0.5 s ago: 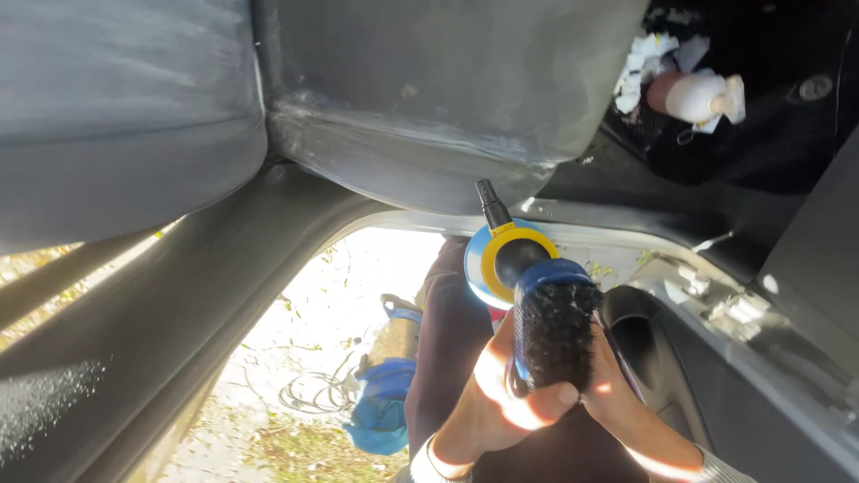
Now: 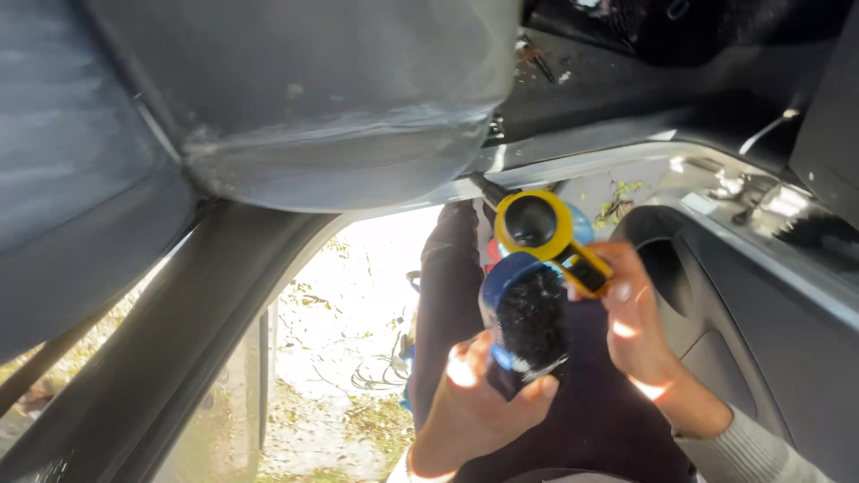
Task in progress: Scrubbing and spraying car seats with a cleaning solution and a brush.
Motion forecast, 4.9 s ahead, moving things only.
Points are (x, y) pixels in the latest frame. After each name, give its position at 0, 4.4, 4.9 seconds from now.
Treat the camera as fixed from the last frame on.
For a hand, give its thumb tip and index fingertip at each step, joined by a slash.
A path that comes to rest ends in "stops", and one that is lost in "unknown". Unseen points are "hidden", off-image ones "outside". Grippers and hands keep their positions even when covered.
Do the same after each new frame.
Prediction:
blue scrub brush with black bristles: (526, 319) (446, 24) (484, 33)
blue and yellow pump sprayer: (540, 233) (564, 144) (550, 120)
left hand: (547, 382)/(530, 336) outside outside
right hand: (626, 291)/(581, 250) (651, 112)/(635, 89) unknown

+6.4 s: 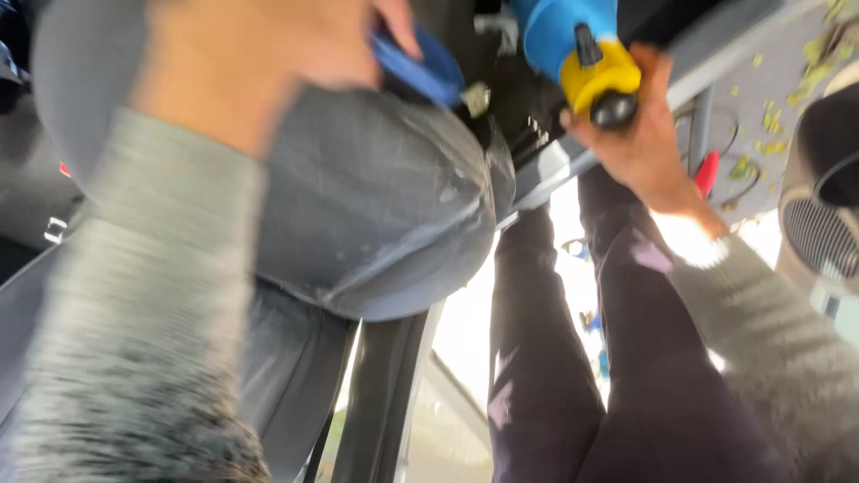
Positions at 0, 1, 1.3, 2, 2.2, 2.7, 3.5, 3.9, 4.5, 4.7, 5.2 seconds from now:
blue scrub brush with black bristles: (409, 64) (479, 127) (427, 58) outside (349, 64) outside outside outside outside outside outside
blue and yellow pump sprayer: (580, 47) (615, 35) stops
left hand: (449, 131)/(464, 123) (475, 117)/(496, 101) unknown
right hand: (566, 126)/(626, 69) (521, 137)/(570, 41) (442, 103)/(443, 36) (312, 10)/outside (345, 92)/(314, 25) outside outside outside outside outside outside

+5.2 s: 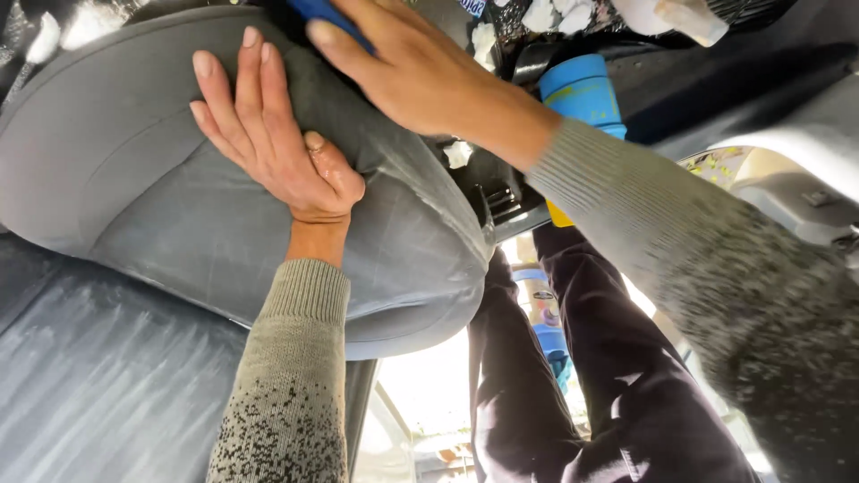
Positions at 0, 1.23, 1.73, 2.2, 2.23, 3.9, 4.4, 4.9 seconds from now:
blue scrub brush with black bristles: (326, 19) (440, 122) (562, 277) (455, 357) (441, 356) (376, 288) (433, 310) (488, 331)
blue and yellow pump sprayer: (584, 107) (584, 107) (584, 107) (584, 107) (584, 107) (600, 393) (603, 361) (645, 324)
right hand: (350, 75)/outside (443, 155)/(445, 119) (565, 311)/(563, 259) (568, 236)/(566, 227) (563, 224)/(567, 219) (644, 421)/(614, 382) (656, 451)/(621, 322) (715, 399)/(673, 295)

